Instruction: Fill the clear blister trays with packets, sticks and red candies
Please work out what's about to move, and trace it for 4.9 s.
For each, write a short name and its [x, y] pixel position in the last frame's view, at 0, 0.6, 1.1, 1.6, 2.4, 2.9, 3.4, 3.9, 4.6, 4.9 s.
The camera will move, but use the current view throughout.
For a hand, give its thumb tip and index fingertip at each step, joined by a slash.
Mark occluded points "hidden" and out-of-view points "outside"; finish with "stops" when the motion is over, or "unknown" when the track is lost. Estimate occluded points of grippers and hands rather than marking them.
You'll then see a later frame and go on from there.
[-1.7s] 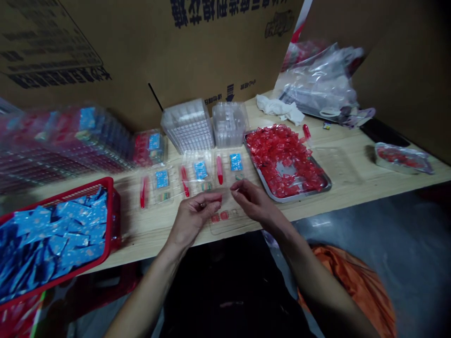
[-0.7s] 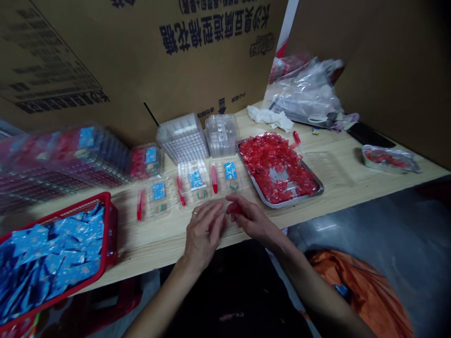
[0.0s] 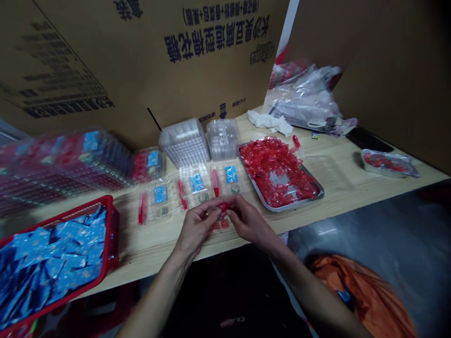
small red candy: [223, 207] [224, 214] [180, 222] [219, 208] [225, 212] [230, 215] [232, 219] hidden hidden hidden
small red candy: hidden hidden hidden hidden hidden hidden hidden [246, 212] [234, 215] [234, 213]
left hand: [225, 209]/[225, 201] [225, 216]/[222, 214] [189, 222]/[191, 216] [221, 214]/[219, 202] [227, 214]/[222, 201] [231, 213]/[230, 205] [231, 220]/[237, 220] [234, 220]/[239, 208] [236, 208]/[232, 202] [234, 212]/[234, 199]
right hand: [225, 213]/[224, 208] [225, 214]/[229, 215] [273, 199]/[278, 197] [222, 217]/[224, 214] [233, 208]/[229, 208] [238, 218]/[232, 212] [249, 211]/[243, 207] [248, 218]/[238, 199] [236, 213]/[237, 215] [236, 212]/[236, 212]

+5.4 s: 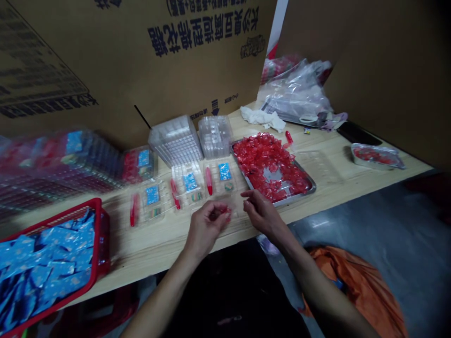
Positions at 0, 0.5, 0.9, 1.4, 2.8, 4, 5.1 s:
clear blister tray with blue packet and red stick: [147, 204] [147, 204] [147, 204] [147, 204] [147, 204] [137, 205] [129, 211]
clear compartment insert for red candies: [230, 222] [211, 222] [213, 246] [159, 251] [97, 223] [121, 207] [122, 214]
small red candy: [228, 215] [233, 231] [237, 244] [195, 246] hidden hidden hidden
left hand: [232, 213]/[231, 208] [234, 217]/[242, 214] [234, 261]/[226, 228] [166, 229]/[166, 215] [123, 246]/[113, 228] [144, 214]/[136, 202] [232, 225]/[230, 207]
right hand: [244, 203]/[240, 197] [241, 211]/[236, 210] [262, 185]/[257, 178] [221, 263]/[200, 249] [135, 211]/[139, 193] [154, 215]/[147, 201] [256, 177]/[248, 162]

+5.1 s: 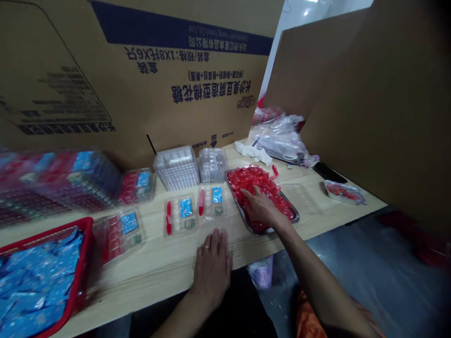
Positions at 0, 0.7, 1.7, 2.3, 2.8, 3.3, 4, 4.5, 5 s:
clear compartment insert for red candies: [214, 235] [220, 248] stops
small red candy: hidden [236, 209] [223, 215] [218, 219] [218, 220] [218, 221] [204, 220] hidden hidden
left hand: [225, 252]/[224, 233] [241, 201]/[239, 202] [225, 214]/[223, 207] [221, 215]/[220, 208] [220, 220]/[220, 211] [217, 223]/[222, 212] [210, 220]/[209, 216] [219, 233]/[225, 233] [217, 239]/[227, 238]
right hand: [249, 204]/[242, 190] [239, 211]/[234, 204] [226, 214]/[224, 215] [222, 217]/[222, 219] [221, 221]/[220, 221] [221, 222]/[217, 221] [247, 210]/[243, 198] [260, 203]/[256, 201] [254, 200]/[251, 197]

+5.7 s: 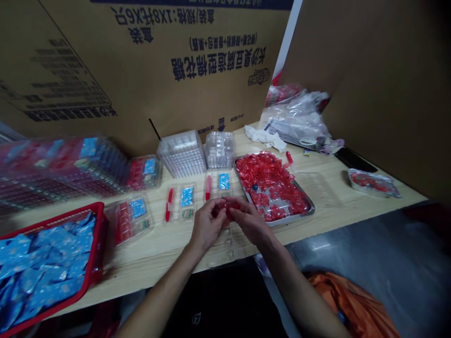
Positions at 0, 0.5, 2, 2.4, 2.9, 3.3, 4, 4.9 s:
handful of red candies: [227, 207] [226, 209] [228, 217] [230, 220] [231, 221] [233, 218] [227, 216] [222, 227]
left hand: [226, 209]/[228, 202] [221, 205]/[220, 199] [219, 212]/[220, 206] [218, 233]/[225, 230] [230, 239]/[234, 236] [221, 227]/[227, 225] [226, 223]/[228, 215] [223, 224]/[222, 218]
right hand: [227, 210]/[225, 200] [227, 207]/[226, 204] [231, 215]/[229, 208] [231, 221]/[226, 216] [232, 222]/[227, 215] [233, 220]/[231, 212] [229, 220]/[225, 211] [224, 226]/[224, 225]

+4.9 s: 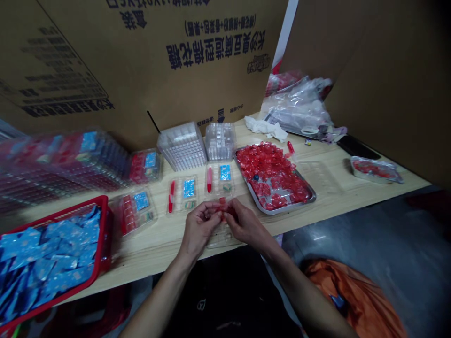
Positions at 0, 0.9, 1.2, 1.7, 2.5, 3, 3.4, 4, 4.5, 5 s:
clear compartment insert for red candies: [223, 229] [223, 229] [223, 229] [223, 229] [223, 229] [223, 229] [223, 229] [223, 229] [223, 229] [213, 224]
handful of red candies: [223, 215] [221, 216] [219, 219] [236, 213] [228, 211] [223, 211] [224, 212] [220, 212] [217, 224] hidden
left hand: [224, 212]/[223, 207] [215, 221]/[224, 209] [217, 220]/[217, 214] [217, 222]/[219, 220] [229, 219]/[230, 206] [224, 212]/[223, 203] [224, 209]/[223, 202] [221, 215]/[223, 204] [219, 222]/[218, 220] [228, 250]/[236, 243]
right hand: [226, 215]/[225, 213] [228, 219]/[226, 220] [225, 219]/[226, 223] [235, 205]/[232, 206] [238, 204]/[225, 206] [224, 211]/[225, 212] [226, 211]/[227, 214] [226, 216]/[221, 214] [229, 217]/[228, 213] [233, 217]/[228, 217]

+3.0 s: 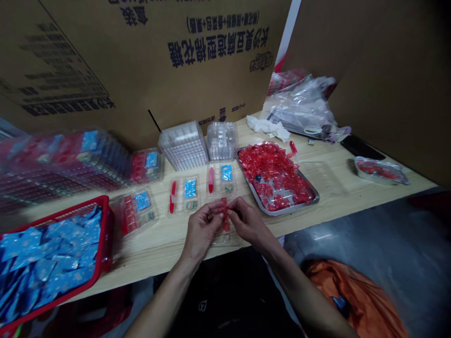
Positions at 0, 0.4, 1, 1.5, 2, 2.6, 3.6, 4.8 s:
clear blister tray with blue packet and red stick: [137, 209] [137, 209] [137, 209] [137, 209] [137, 209] [137, 209] [137, 209] [150, 217]
clear blister tray with blue packet and red stick: [185, 195] [185, 195] [185, 195] [185, 195] [185, 195] [185, 195] [186, 214] [142, 214]
clear compartment insert for red candies: [132, 211] [132, 211] [132, 211] [132, 211] [132, 211] [132, 211] [132, 211] [141, 219]
clear compartment insert for red candies: [223, 225] [223, 225] [223, 225] [223, 225] [216, 226] [143, 238] [162, 217] [124, 219]
handful of red candies: [225, 212] [226, 213] [222, 213] [219, 225] hidden hidden hidden hidden
left hand: [226, 213]/[225, 203] [227, 210]/[225, 203] [223, 216]/[225, 205] [221, 223]/[220, 221] [230, 252]/[238, 245] [154, 230]/[152, 218] [178, 216]/[171, 203] [130, 216]/[125, 209]
right hand: [226, 212]/[227, 213] [228, 212]/[229, 215] [228, 217]/[223, 214] [232, 218]/[230, 214] [235, 218]/[230, 218] [216, 209]/[215, 201] unknown

